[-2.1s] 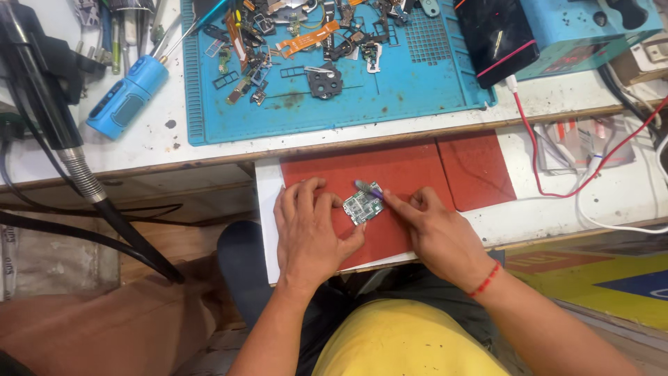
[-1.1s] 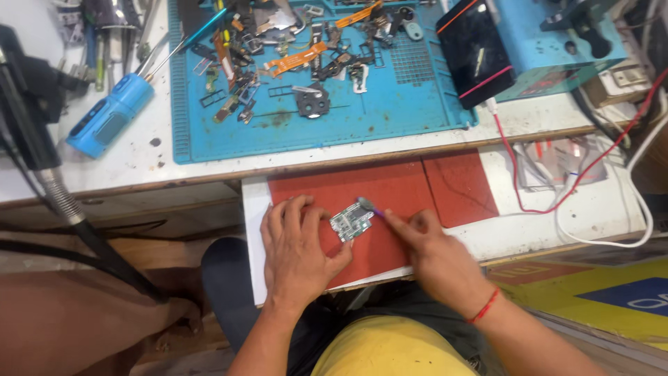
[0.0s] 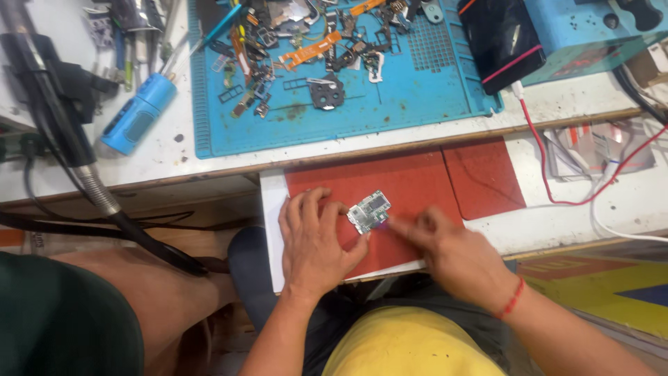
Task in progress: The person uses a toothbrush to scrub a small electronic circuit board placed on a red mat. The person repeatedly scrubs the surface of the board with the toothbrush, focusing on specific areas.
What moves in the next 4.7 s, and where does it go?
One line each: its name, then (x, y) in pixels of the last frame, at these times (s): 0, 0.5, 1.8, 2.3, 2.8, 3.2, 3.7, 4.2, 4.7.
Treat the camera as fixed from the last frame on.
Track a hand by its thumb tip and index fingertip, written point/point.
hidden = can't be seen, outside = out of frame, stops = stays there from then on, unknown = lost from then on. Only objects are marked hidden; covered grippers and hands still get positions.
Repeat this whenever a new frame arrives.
purple toothbrush: (384, 220) (376, 221) (379, 197) (385, 186) (379, 190) (391, 193) (389, 191) (380, 214) (387, 208)
small green circuit board: (368, 212) (365, 217) (363, 206) (368, 201) (363, 201) (375, 205) (376, 202) stops
left hand: (363, 237)/(342, 211) (359, 241)/(335, 221) (367, 229)/(338, 211) (374, 232)/(347, 217) (371, 226)/(340, 214) (373, 230)/(347, 210) (375, 229)/(351, 213) (377, 227)/(350, 213) (378, 224)/(349, 209)
right hand: (424, 240)/(395, 211) (424, 242)/(384, 214) (434, 209)/(389, 193) (444, 205)/(392, 194) (427, 202)/(384, 198) (435, 204)/(390, 190) (440, 209)/(394, 194) (434, 215)/(387, 203) (441, 210)/(395, 195)

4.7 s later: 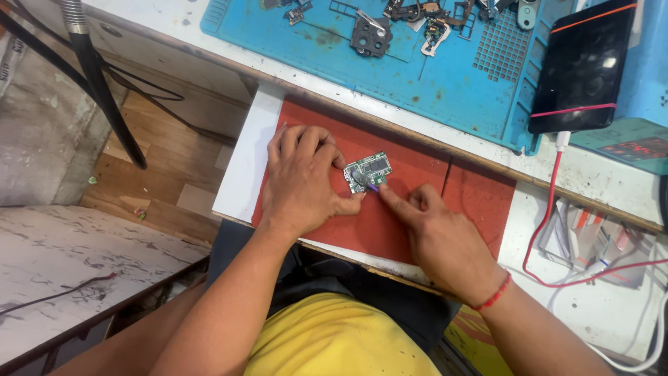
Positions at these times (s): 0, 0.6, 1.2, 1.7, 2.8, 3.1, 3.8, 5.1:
purple toothbrush: (373, 187) (379, 177) (371, 199) (355, 182) (336, 177) (347, 184) (336, 175) (345, 173)
small green circuit board: (367, 172) (359, 171) (350, 169) (326, 154) (331, 157) (331, 156) (334, 158) (337, 158)
left hand: (354, 196)/(335, 166) (350, 194)/(332, 163) (342, 199)/(321, 161) (314, 174)/(298, 144) (318, 181)/(302, 150) (319, 180)/(303, 149) (318, 181)/(308, 150) (326, 174)/(320, 137)
right hand: (423, 217)/(388, 178) (404, 227)/(383, 180) (396, 247)/(383, 194) (395, 235)/(369, 185) (372, 219)/(353, 173) (381, 223)/(361, 176) (371, 212)/(351, 169) (381, 208)/(362, 158)

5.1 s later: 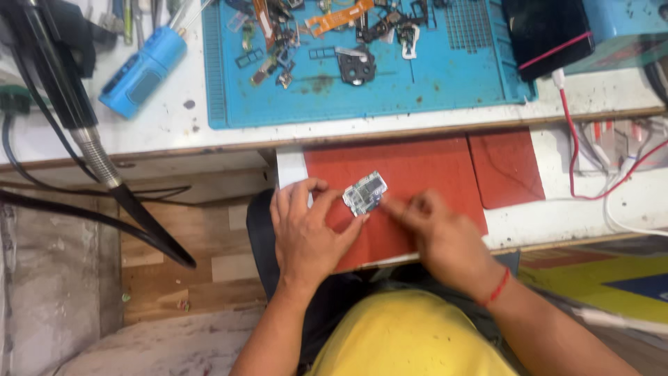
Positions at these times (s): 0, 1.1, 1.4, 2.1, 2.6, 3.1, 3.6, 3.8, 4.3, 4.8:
purple toothbrush: (378, 202) (380, 183) (385, 196) (393, 180) (374, 190) (374, 203) (363, 212) (368, 210) (366, 206) (363, 212)
left hand: (362, 212)/(341, 184) outside outside (379, 246)/(341, 203) (353, 228)/(333, 206) (357, 225)/(338, 202) (355, 219)/(336, 198) (356, 222)/(336, 198) (355, 223)/(331, 190) (355, 219)/(336, 195)
right hand: (425, 214)/(385, 182) (415, 209)/(390, 182) (420, 218)/(398, 197) (419, 208)/(401, 182) (410, 228)/(378, 198) (413, 233)/(379, 204) (412, 233)/(373, 202) (422, 244)/(381, 208) (415, 233)/(377, 201) (418, 237)/(377, 200)

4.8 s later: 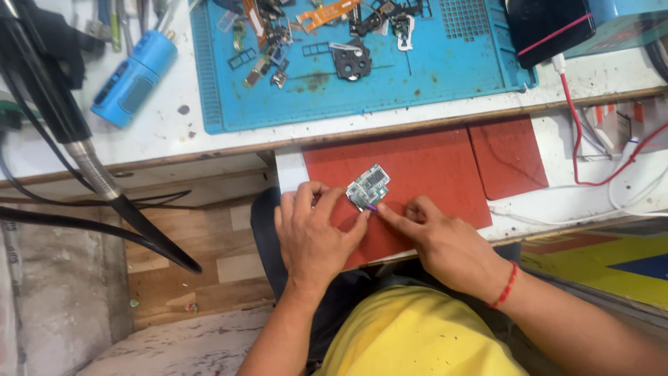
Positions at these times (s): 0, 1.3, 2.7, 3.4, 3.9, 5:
purple toothbrush: (372, 207) (399, 181) (386, 170) (381, 199) (377, 212) (385, 184)
right hand: (428, 230)/(385, 194) (436, 223)/(399, 187) (419, 211)/(390, 180) (419, 225)/(391, 193) (428, 235)/(387, 204) (422, 211)/(390, 186)

